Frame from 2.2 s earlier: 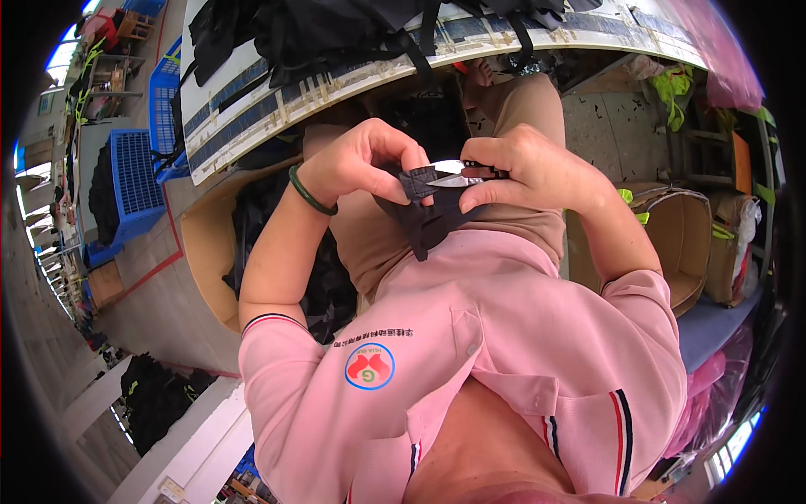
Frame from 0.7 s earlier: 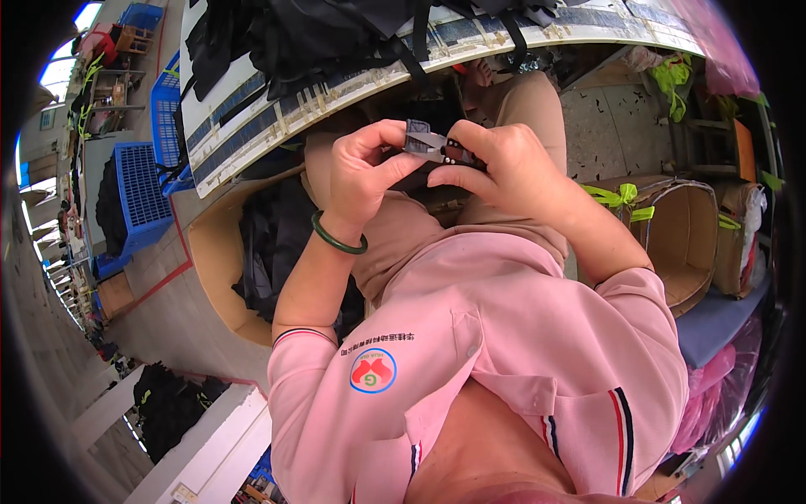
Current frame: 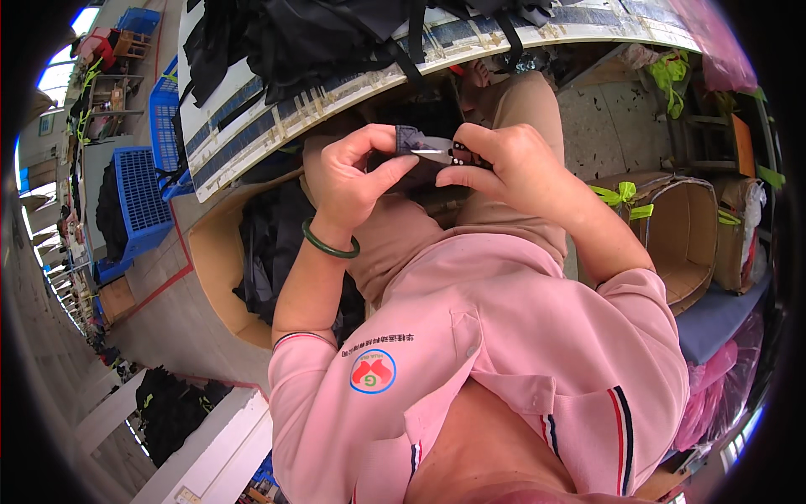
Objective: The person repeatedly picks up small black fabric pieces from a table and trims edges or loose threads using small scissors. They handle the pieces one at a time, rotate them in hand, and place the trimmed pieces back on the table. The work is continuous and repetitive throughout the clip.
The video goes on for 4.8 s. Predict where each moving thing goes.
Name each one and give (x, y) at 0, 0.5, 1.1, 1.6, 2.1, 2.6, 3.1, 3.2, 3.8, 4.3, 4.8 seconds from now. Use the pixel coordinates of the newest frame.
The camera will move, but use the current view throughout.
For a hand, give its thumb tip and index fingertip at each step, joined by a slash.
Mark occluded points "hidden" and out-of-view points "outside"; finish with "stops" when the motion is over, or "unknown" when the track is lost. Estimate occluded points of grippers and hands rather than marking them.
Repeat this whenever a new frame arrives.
small thread snips: (451, 155) outside (460, 137) (494, 180) (470, 92) (494, 77) (503, 108) (513, 109) (488, 130) (490, 103) (467, 102)
black fabric piece with strap: (416, 161) (298, 261) hidden hidden hidden hidden hidden hidden hidden hidden hidden
black fabric piece with strap: hidden outside (371, 17) (400, 94) (397, 95) (387, 73) (432, 139) (434, 142) (420, 172) (446, 152) (442, 160)
left hand: (406, 160)/(402, 154) (330, 296)/(323, 294) (346, 109)/(372, 99) (347, 49)/(372, 29) (316, 118)/(353, 74) (303, 122)/(269, 99) (442, 156)/(425, 123) (436, 156)/(420, 133) (403, 170)/(413, 154) (435, 148)/(430, 114) (419, 153)/(417, 137)
right hand: (446, 178)/(475, 156) outside (430, 161)/(426, 146) (473, 196)/(469, 178) (429, 105)/(457, 105) (447, 95)/(474, 99) (449, 129)/(470, 108) (456, 125)/(473, 97) (451, 164)/(454, 153) (445, 126)/(454, 119) (430, 121)/(431, 120)

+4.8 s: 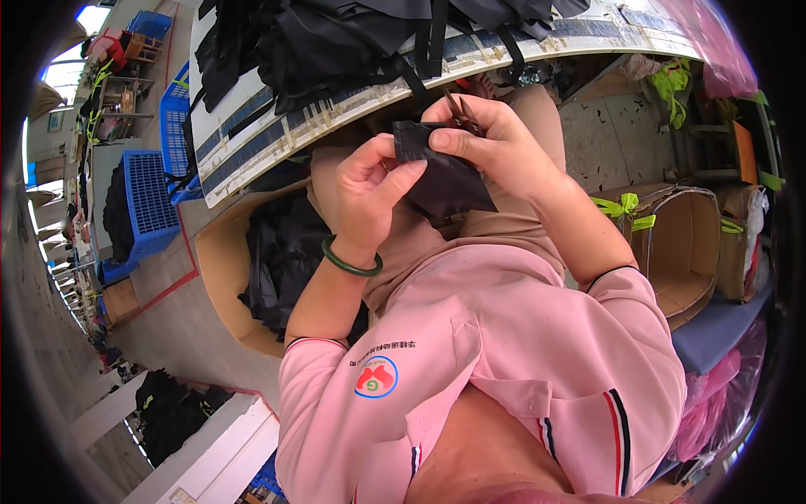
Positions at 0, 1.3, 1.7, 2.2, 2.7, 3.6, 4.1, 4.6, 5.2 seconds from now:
small thread snips: (465, 118) (443, 169) (439, 167) (440, 166) (444, 166) (468, 150) (462, 167) (462, 168) (475, 181)
black fabric piece with strap: (443, 174) (424, 149) (427, 147) (428, 149) (431, 147) (439, 188) (439, 200) (438, 202) (426, 220)
left hand: (420, 168)/(418, 152) (414, 158)/(406, 146) (423, 164)/(415, 154) (421, 162)/(414, 153) (421, 164)/(413, 155) (417, 185)/(419, 169) (420, 195)/(427, 176) (427, 200)/(433, 183) (413, 212)/(423, 201)
right hand: (430, 137)/(431, 136) (429, 186)/(447, 204) (421, 190)/(445, 180) (423, 190)/(447, 188) (428, 188)/(445, 180) (456, 174)/(476, 177) (456, 202)/(485, 172) (456, 197)/(480, 173) (468, 217)/(486, 185)

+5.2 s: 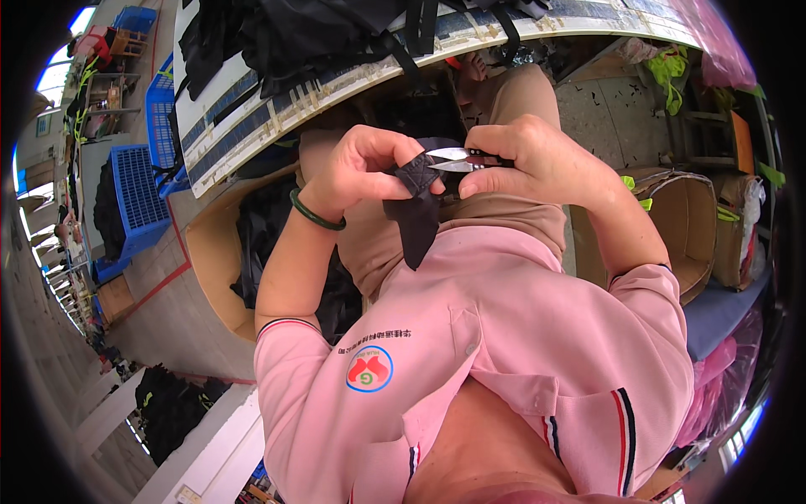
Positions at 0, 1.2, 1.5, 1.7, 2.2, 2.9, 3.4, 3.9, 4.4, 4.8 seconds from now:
small thread snips: (471, 160) (462, 178) (458, 187) (463, 179) (450, 145) (455, 146) (486, 87) (405, 4) (475, 194) (538, 68)
black fabric piece with strap: (419, 202) (412, 222) (412, 228) (413, 229) (431, 158) (435, 165) (386, 157) (291, 256) hidden hidden
black fabric piece with strap: hidden hidden hidden hidden hidden hidden outside outside outside (434, 157)
left hand: (406, 193)/(416, 182) (409, 208)/(422, 205) (414, 213)/(426, 210) (420, 213)/(434, 210) (421, 148)/(426, 138) (426, 157)/(431, 147) (354, 166)/(352, 160) (324, 285)/(309, 284) (438, 161)/(467, 122) (408, 121)/(424, 116)
right hand: (465, 198)/(482, 165) (468, 210)/(479, 173) (465, 218)/(478, 183) (465, 207)/(483, 177) (442, 178)/(472, 146) (448, 174)/(476, 147) (472, 104)/(491, 94) (409, 2)/outside (482, 178)/(467, 163) (500, 77)/(500, 75)

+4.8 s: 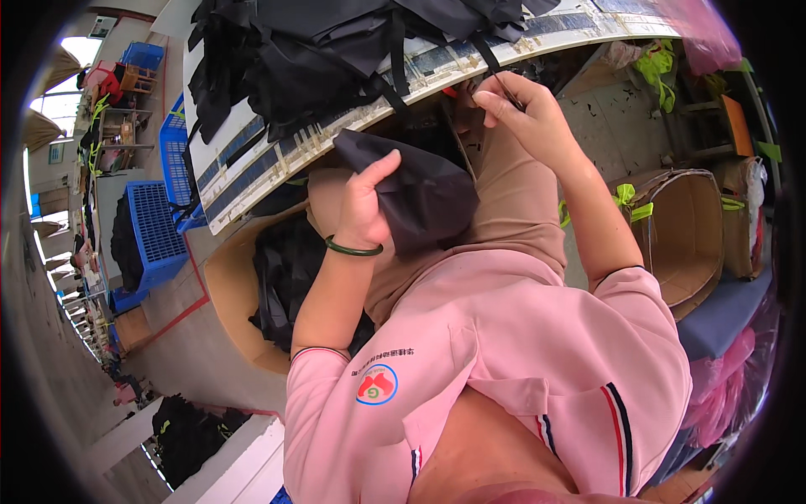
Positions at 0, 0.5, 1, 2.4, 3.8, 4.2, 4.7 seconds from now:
small thread snips: (509, 94) (427, 165) (444, 142) (478, 118) (484, 157) (464, 154) (440, 134)
black fabric piece with strap: (419, 192) (379, 186) (402, 192) (386, 163) (372, 229) (411, 237) (405, 188)
left hand: (396, 159)/(411, 154) (355, 152)/(372, 146) (388, 187)/(397, 163) (425, 179)/(395, 140) (395, 202)/(402, 186) (432, 166)/(431, 145) (420, 182)/(407, 171)
right hand: (474, 109)/(475, 106) (407, 175)/(397, 145) (415, 158)/(419, 149) (443, 133)/(451, 124) (447, 196)/(451, 174) (427, 180)/(438, 166) (413, 159)/(416, 150)

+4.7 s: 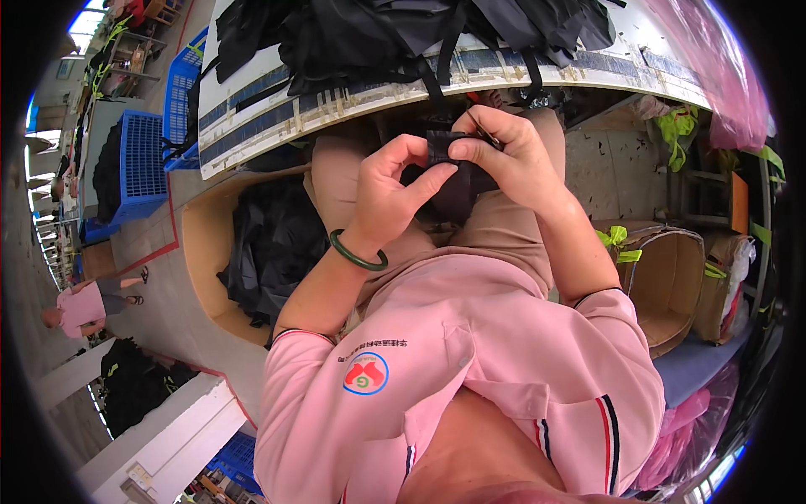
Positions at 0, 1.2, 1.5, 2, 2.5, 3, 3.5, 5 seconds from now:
small thread snips: (485, 134) (477, 127) (451, 165) (439, 162) (447, 162) (463, 162) (463, 174) (461, 214)
black fabric piece with strap: (447, 176) (434, 174) (421, 149) (427, 147) (432, 154) (444, 185) (444, 203) (415, 246)
left hand: (452, 175)/(442, 160) (413, 155)/(403, 145) (404, 150)/(398, 141) (419, 164)/(410, 156) (432, 171)/(416, 163) (425, 180)/(424, 169) (431, 196)/(432, 183) (421, 234)/(432, 228)
right hand: (452, 150)/(457, 142) (455, 144)/(466, 129) (438, 184)/(446, 195) (422, 183)/(447, 176) (430, 180)/(448, 179) (452, 181)/(472, 188) (457, 202)/(483, 184) (466, 239)/(477, 213)

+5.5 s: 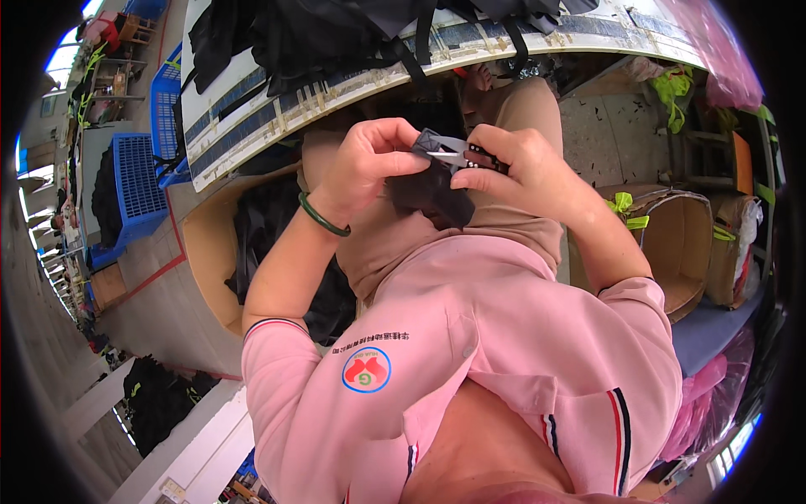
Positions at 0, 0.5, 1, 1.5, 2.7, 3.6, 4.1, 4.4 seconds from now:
small thread snips: (465, 154) (460, 148) (460, 153) (486, 116) (467, 171) (481, 7) (463, 95) (447, 138)
black fabric piece with strap: (431, 186) (435, 174) (437, 176) (358, 166) hidden hidden hidden hidden
black fabric piece with strap: hidden hidden hidden outside outside outside (378, 122) (347, 188)
left hand: (421, 166)/(427, 155) (424, 155)/(426, 139) (428, 161)/(429, 146) (304, 190)/(297, 185) outside (432, 112)/(413, 108) (398, 138)/(392, 99) (355, 156)/(364, 118)
right hand: (458, 185)/(485, 165) (452, 178)/(482, 159) (452, 178)/(482, 160) (469, 135)/(491, 116) (452, 181)/(465, 170) (455, 3)/(455, 17) (433, 123)/(434, 114) (420, 171)/(424, 164)

